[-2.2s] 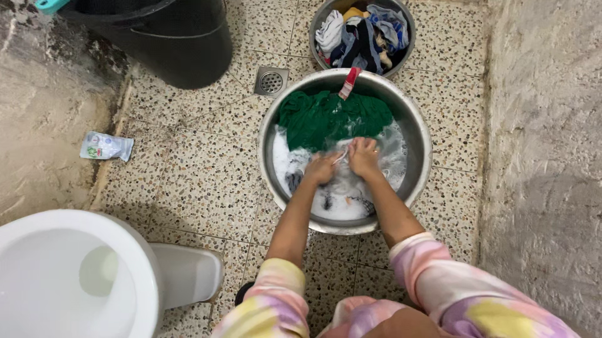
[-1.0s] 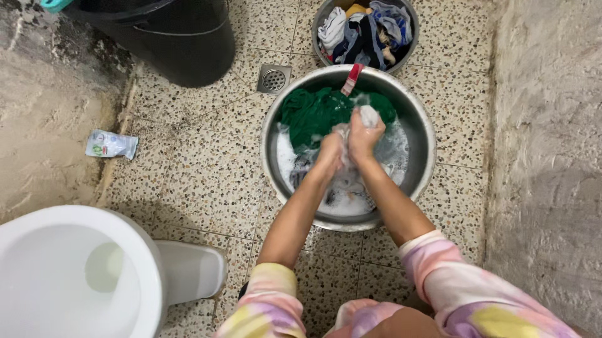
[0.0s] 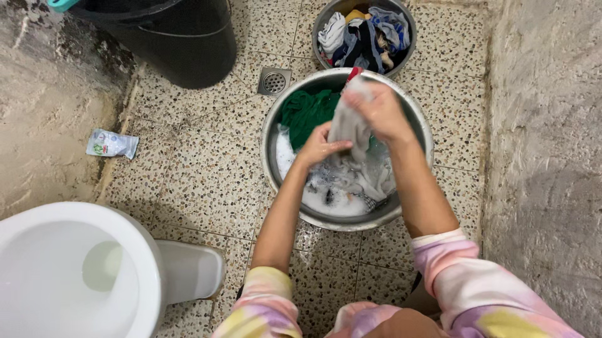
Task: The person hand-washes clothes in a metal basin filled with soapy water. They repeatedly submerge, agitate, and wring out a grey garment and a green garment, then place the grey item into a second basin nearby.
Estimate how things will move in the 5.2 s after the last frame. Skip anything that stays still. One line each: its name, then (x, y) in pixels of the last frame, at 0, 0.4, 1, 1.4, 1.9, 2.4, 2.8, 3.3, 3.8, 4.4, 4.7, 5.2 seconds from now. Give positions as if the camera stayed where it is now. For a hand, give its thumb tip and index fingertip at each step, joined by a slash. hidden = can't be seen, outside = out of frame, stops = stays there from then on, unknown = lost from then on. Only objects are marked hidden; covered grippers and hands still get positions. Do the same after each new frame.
light grey garment: (354, 136) (374, 127) (351, 164) (350, 165) (338, 148) (346, 150) (340, 151) (330, 148) (351, 119) (351, 119) (351, 119) (334, 145)
left hand: (348, 144)/(346, 126) (318, 137)/(324, 138) (341, 159)/(337, 148) (340, 172)/(338, 159) (316, 112)/(326, 111) (332, 129)/(339, 126) (327, 127)/(334, 138) (295, 123)/(296, 127) (310, 120)/(348, 131) (301, 196)/(380, 258) (297, 207)/(379, 262) (303, 139)/(301, 124)
right hand: (351, 97)/(348, 99) (478, 34)/(462, 52) (374, 143)/(383, 138) (370, 144)/(376, 144) (355, 148)/(353, 134) (336, 123)/(338, 128) (340, 112)/(346, 117) (391, 128)/(386, 126) (372, 127)/(367, 123) (386, 129)/(386, 125) (384, 131)/(384, 127) (397, 134)/(388, 128)

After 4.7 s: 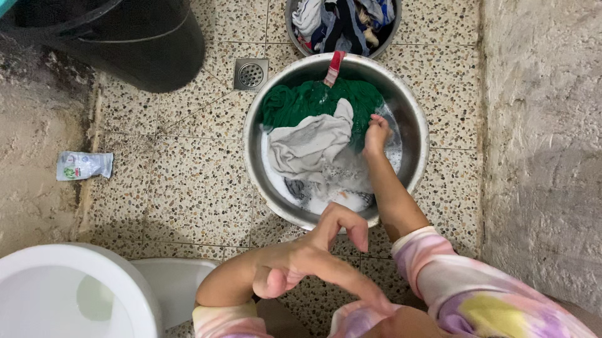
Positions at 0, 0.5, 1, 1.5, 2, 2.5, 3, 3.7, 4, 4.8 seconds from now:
light grey garment: (316, 146) (318, 148) (321, 157) (334, 151) (308, 153) (329, 152) (317, 146) (317, 148) (316, 155) (307, 150)
left hand: (267, 273)/(374, 304) (285, 145)/(282, 128) (307, 129)/(302, 130) (316, 168)/(307, 150) (261, 119)/(280, 113) (318, 134)/(326, 135) (296, 160)/(290, 142) (285, 141)/(291, 143) (310, 131)/(315, 129) (289, 121)/(309, 117)
right hand: (372, 121)/(371, 116) (385, 124)/(375, 118) (311, 141)/(308, 123) (333, 127)/(337, 114) (330, 158)/(319, 126) (315, 104)/(321, 108) (370, 124)/(374, 132) (361, 122)/(351, 130) (322, 147)/(318, 117) (294, 159)/(304, 121)

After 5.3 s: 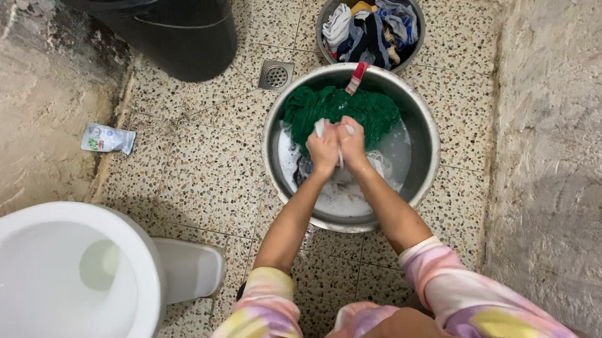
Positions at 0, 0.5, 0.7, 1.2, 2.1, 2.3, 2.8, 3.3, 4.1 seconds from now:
light grey garment: (338, 150) (345, 155) (345, 153) (354, 157) (339, 133) (330, 131) (335, 150) (319, 126) (321, 118)
left hand: (330, 123)/(332, 129) (335, 154)/(329, 145) (337, 167)/(334, 154) (340, 173)/(336, 167) (316, 100)/(325, 95) (316, 114)/(330, 117) (324, 119)/(323, 128) (298, 132)/(304, 133) (327, 146)/(324, 134)
right hand: (337, 124)/(340, 132) (345, 138)/(347, 119) (340, 147)/(340, 129) (337, 144)/(340, 129) (381, 106)/(357, 87) (322, 125)/(331, 115) (331, 117)/(338, 124) (367, 84)/(373, 66) (339, 124)/(334, 107)

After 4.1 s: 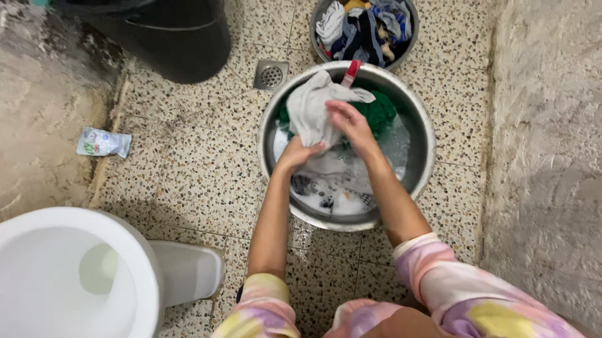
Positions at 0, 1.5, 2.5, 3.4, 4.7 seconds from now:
light grey garment: (318, 117) (341, 171) (340, 138) (331, 147) (322, 159)
left hand: (325, 146)/(322, 134) (340, 174)/(337, 173) (310, 112)/(337, 121) (323, 131)/(319, 137) (320, 137)/(320, 131)
right hand: (336, 123)/(331, 107) (333, 150)/(337, 130) (366, 99)/(367, 91) (338, 114)/(332, 125) (330, 152)/(324, 119)

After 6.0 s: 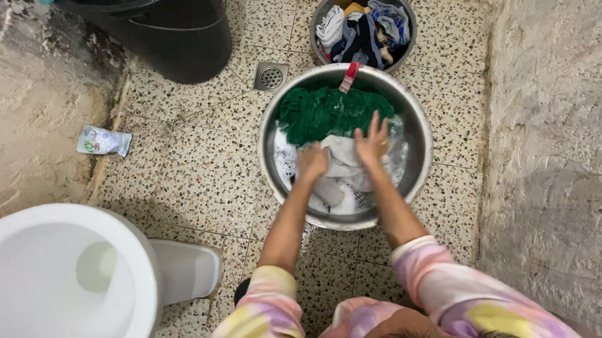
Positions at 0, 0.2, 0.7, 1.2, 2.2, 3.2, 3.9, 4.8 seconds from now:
light grey garment: (340, 161) (345, 173) (349, 165) (324, 145) (338, 145) (343, 154) (369, 131) (351, 165)
left hand: (327, 149)/(317, 146) (331, 165)/(321, 156) (340, 173)/(332, 160) (318, 113)/(326, 103) (320, 118)/(347, 121) (326, 135)/(334, 123) (295, 152)/(309, 136) (337, 168)/(336, 166)
right hand: (358, 131)/(375, 114) (337, 143)/(347, 125) (331, 149)/(341, 132) (335, 144)/(336, 121) (351, 93)/(355, 91) (343, 119)/(340, 123) (468, 64)/(452, 70) (338, 160)/(340, 135)

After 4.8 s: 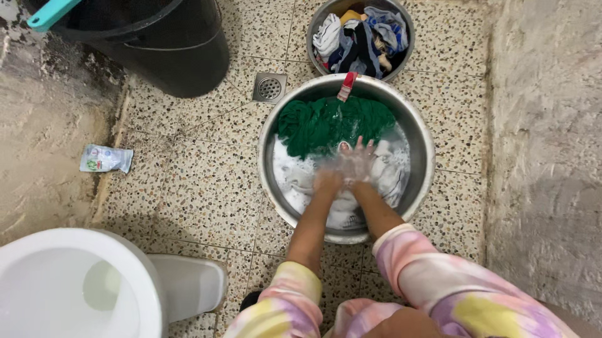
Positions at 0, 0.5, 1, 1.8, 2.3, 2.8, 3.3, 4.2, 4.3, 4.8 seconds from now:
light grey garment: (353, 174) (344, 172) (338, 147) (349, 154) (344, 154) (347, 169) (332, 160) (336, 154) (330, 146) (327, 143)
left hand: (339, 176)/(338, 175) (333, 161)/(334, 161) (307, 125)/(324, 125) (309, 131)/(318, 131) (325, 160)/(331, 146) (328, 185)/(328, 180) (329, 131)/(332, 130) (315, 127)/(321, 131) (301, 117)/(304, 114) (307, 168)/(298, 161)
right hand: (340, 169)/(341, 144) (330, 153)/(348, 129) (354, 135)/(346, 120) (398, 106)/(396, 119) (356, 140)/(364, 126) (335, 175)/(346, 147) (336, 177)/(348, 139) (347, 105)/(359, 116) (361, 99)/(368, 108) (355, 153)/(370, 143)

